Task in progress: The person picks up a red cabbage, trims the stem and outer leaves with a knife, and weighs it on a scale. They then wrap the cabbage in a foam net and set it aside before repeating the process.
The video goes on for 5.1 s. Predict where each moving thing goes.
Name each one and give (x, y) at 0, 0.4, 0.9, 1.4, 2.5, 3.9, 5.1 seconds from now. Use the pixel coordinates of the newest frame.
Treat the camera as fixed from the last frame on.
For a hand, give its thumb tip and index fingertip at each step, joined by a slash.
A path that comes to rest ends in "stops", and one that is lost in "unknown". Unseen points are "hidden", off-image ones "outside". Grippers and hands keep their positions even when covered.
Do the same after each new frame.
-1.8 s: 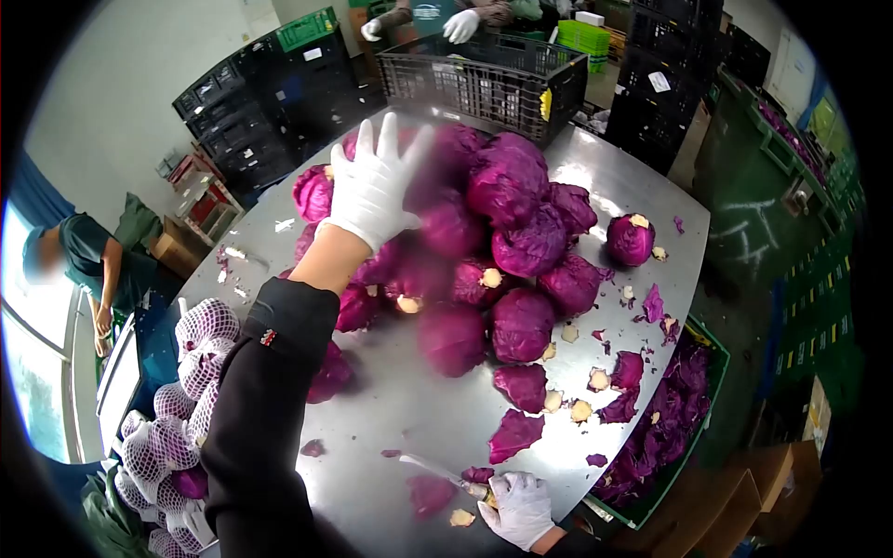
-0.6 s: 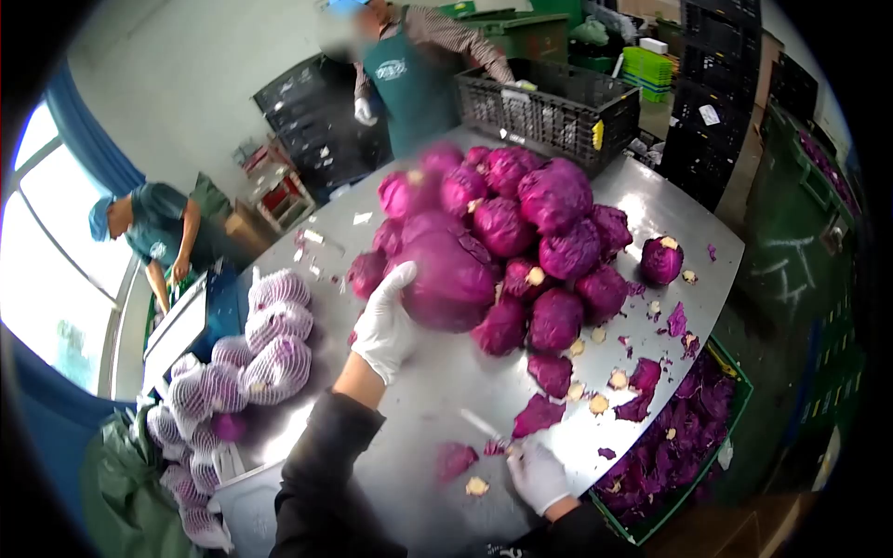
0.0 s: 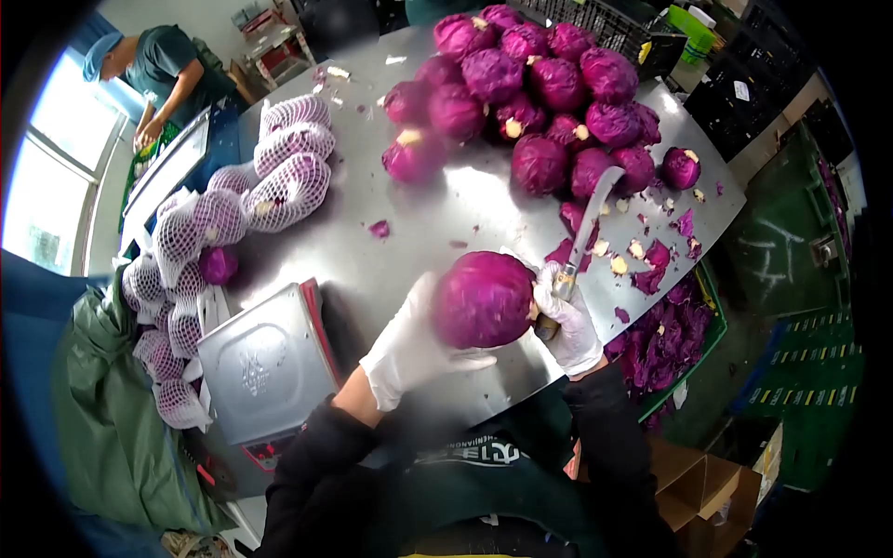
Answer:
red cabbage: (484, 300) (458, 354) (464, 371) (464, 374) (501, 393) (506, 354) (470, 357)
curved knife with wooden handle: (578, 251) (533, 309) (523, 349) (514, 351) (521, 361) (527, 332) (474, 372)
left hand: (432, 274)/(478, 283) (440, 398)/(434, 339) (441, 361)/(463, 357) (446, 357)/(441, 329) (500, 417)/(487, 352) (511, 386)/(495, 323) (486, 393)/(450, 329)
right hand: (538, 292)/(544, 290) (514, 332)/(504, 331) (501, 365)/(502, 367) (494, 364)/(500, 368) (526, 380)/(529, 374) (536, 344)/(538, 327) (483, 388)/(499, 362)

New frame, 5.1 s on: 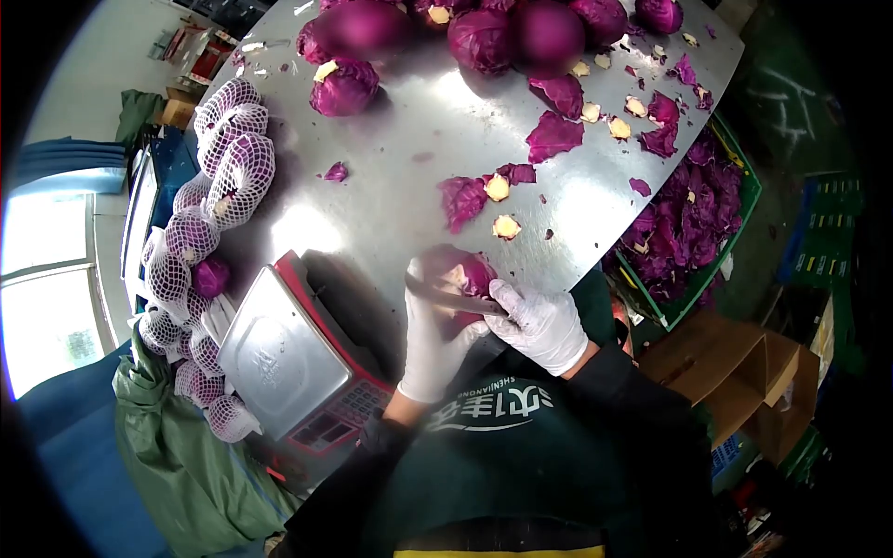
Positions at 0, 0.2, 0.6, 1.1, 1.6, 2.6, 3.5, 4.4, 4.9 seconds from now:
red cabbage: (458, 286) (466, 294) (462, 291) (458, 289) (466, 290) (453, 287) (433, 279) (503, 249) (494, 253)
curved knife with wooden handle: (467, 303) (496, 282) (470, 287) (487, 278) (514, 293) (503, 272) (474, 253) (599, 155) (540, 226)
left hand: (491, 323)/(422, 261) (491, 324)/(424, 263) (491, 316)/(431, 258) (490, 322)/(413, 265) (485, 320)/(410, 266) (461, 314)/(405, 260) (435, 283)/(395, 247) (507, 278)/(471, 211) (502, 280)/(459, 216)
right hand: (484, 318)/(494, 284) (480, 313)/(492, 273) (492, 307)/(496, 281) (491, 302)/(505, 279) (486, 305)/(506, 280) (471, 295)/(499, 265) (456, 259)/(463, 240) (579, 153)/(594, 146) (528, 243)/(532, 226)

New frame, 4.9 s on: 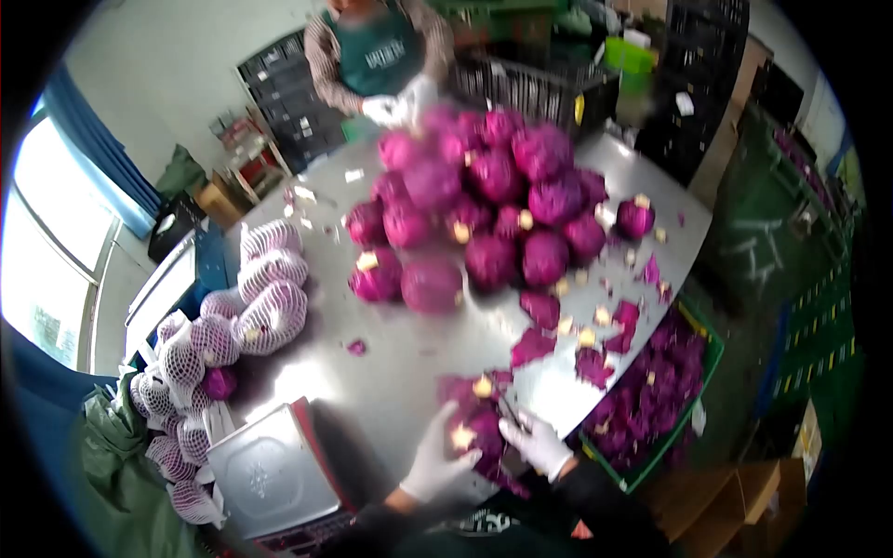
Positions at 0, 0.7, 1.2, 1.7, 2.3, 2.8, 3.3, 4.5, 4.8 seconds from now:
red cabbage: (474, 434) (443, 422) (460, 440) (465, 449) (461, 452) (460, 453) (457, 452) (464, 448) (461, 445)
curved knife with wooden handle: (512, 416) (495, 417) (564, 375) (489, 422) (464, 433) (488, 424) (517, 417) (538, 412) (568, 400)
large purple cabbage leaf: hidden (493, 431) (585, 345) (590, 360) stops
left hand: (478, 453)/(453, 405) (436, 431)/(408, 405) (464, 459)/(435, 408) (475, 473)/(450, 417) (473, 474)/(445, 423) (467, 475)/(441, 423) (467, 476)/(438, 423) (442, 456)/(453, 421) (426, 444)/(456, 425)
right hand: (501, 428)/(506, 415) (492, 425)/(498, 422) (547, 385)/(560, 351) (474, 453)/(477, 422) (474, 445)/(483, 421) (483, 436)/(485, 418) (501, 429)/(499, 424) (514, 434)/(499, 417) (552, 406)/(536, 387)

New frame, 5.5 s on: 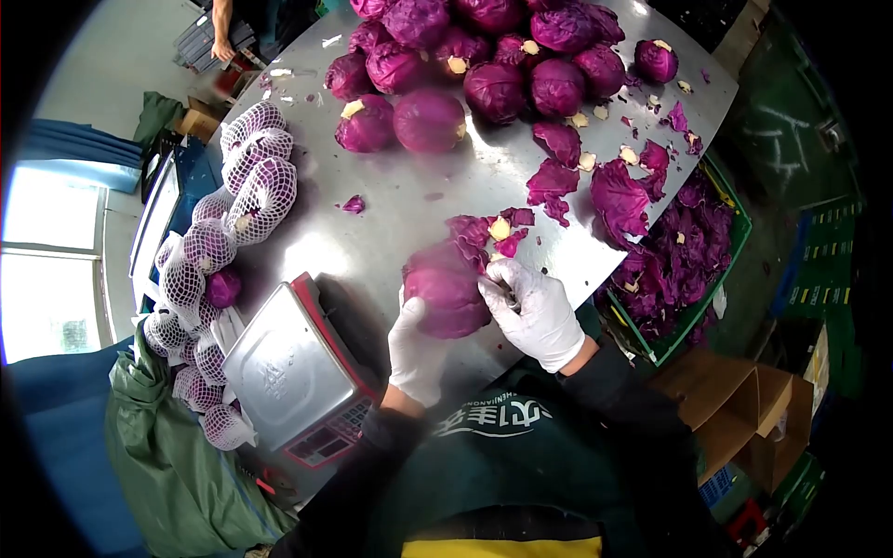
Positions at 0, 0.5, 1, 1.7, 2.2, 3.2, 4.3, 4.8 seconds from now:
red cabbage: (446, 290) (443, 302) (449, 315) (437, 316) (416, 312) (369, 371) (353, 365) (340, 376)
curved knife with wooden handle: (500, 283) (501, 263) (478, 258) (491, 294) (487, 269) (428, 311) (434, 333) (382, 319)
left hand: (415, 298)/(434, 267) (384, 305)/(434, 274) (395, 323)/(440, 278) (415, 365)/(383, 251) (356, 349)/(368, 272) (318, 379)/(355, 337) (389, 392)/(304, 352) (325, 440)/(265, 352)
right hand: (484, 286)/(490, 274) (470, 284)/(469, 241) (484, 273)/(480, 255) (486, 273)/(456, 292) (459, 305)/(444, 246) (398, 350)/(386, 302) (407, 319)/(408, 334) (378, 356)/(365, 322)

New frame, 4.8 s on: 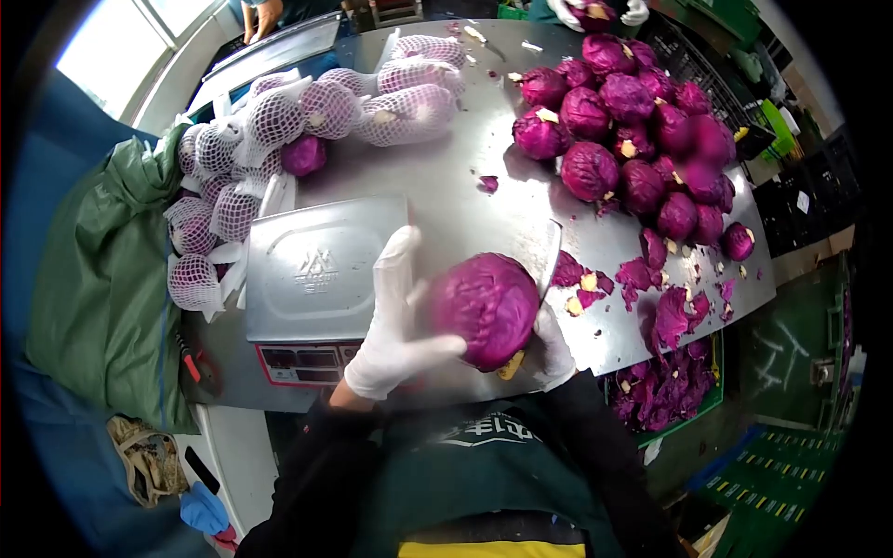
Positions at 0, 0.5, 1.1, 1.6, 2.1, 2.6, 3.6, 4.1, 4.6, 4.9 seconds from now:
red cabbage: (484, 310) (365, 285) (329, 264) (329, 264) (329, 264) (329, 264) (329, 264) (340, 260) (325, 276) (303, 235)
curved knife with wooden handle: (544, 286) (448, 258) (374, 233) (501, 258) hidden hidden hidden (496, 292) stops
white foam net sleeve: hidden hidden (207, 262) (206, 242) (295, 236) (448, 370) (396, 331) (327, 254) (311, 263) (292, 229)
left hand: (467, 362)/(418, 238) (378, 344)/(324, 243) (248, 268)/(241, 252) (198, 263)/(196, 261) (318, 280)/(313, 259) (419, 284)/(418, 260) (362, 345)/(372, 323) (286, 272)/(296, 268) (268, 264)/(295, 238) (269, 259)/(271, 237)
right hand: (538, 312)/(503, 280) (411, 313)/(405, 241) (350, 246)/(356, 235) (495, 280)/(506, 246) (359, 230)/(358, 192) (453, 304)/(448, 263) (434, 292)/(429, 264) (337, 223)/(331, 221) (307, 194)/(285, 195) (313, 215)/(310, 216)

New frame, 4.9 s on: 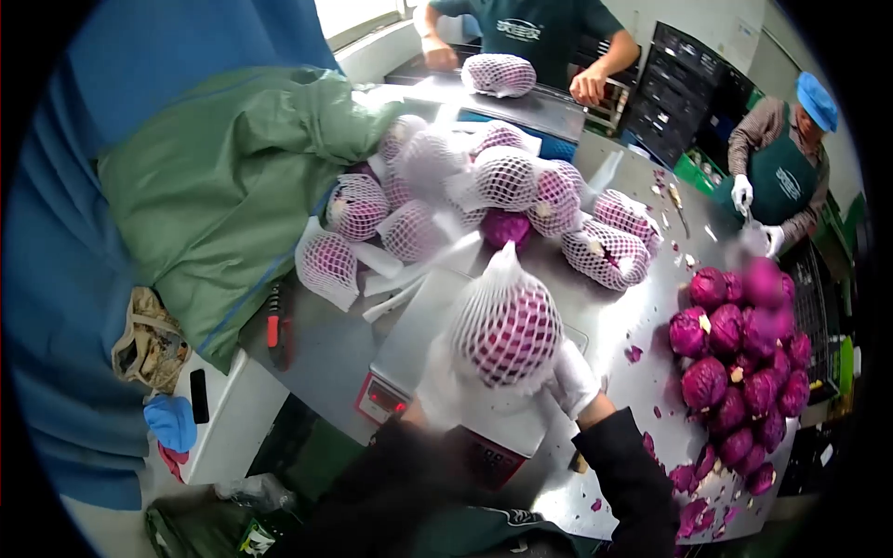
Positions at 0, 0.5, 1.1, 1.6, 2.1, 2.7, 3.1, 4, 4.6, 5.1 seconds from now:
red cabbage: (508, 332) (361, 163) (380, 162) (551, 190) (606, 213) (606, 213) hidden hidden hidden hidden
curved knife with wooden handle: (579, 453) (579, 453) (579, 453) (578, 440) (576, 421) (619, 465) (643, 538) (653, 512) (658, 509) (696, 518)
white foam net sleeve: (505, 324) (359, 162) (380, 162) (550, 189) (606, 213) (606, 213) hidden hidden hidden hidden
red cabbage: hidden hidden (792, 384) (792, 384) (792, 384) (792, 384) (792, 384) (791, 399) (779, 404) (684, 488)
large purple cabbage leaf: (688, 520) (688, 520) (688, 520) (688, 520) (688, 520) (688, 520) (699, 535) hidden hidden hidden
left hand: (481, 345)/(487, 321) (341, 132)/(338, 126) (374, 181)/(368, 173) (586, 203)/(579, 165) (720, 406)/(755, 389) (776, 415)/(803, 394) (763, 415)/(781, 403) (795, 424)/(810, 399) (792, 437)/(810, 410) (720, 474)/(701, 491)
right hand: (536, 329)/(524, 321) (583, 374)/(571, 369) (644, 435)/(647, 424) (600, 453)/(625, 447) (573, 461)/(600, 440) (639, 492)/(648, 478) (663, 540)/(670, 535) (679, 517)/(684, 507) (685, 516)/(682, 506) (718, 513)/(708, 521)

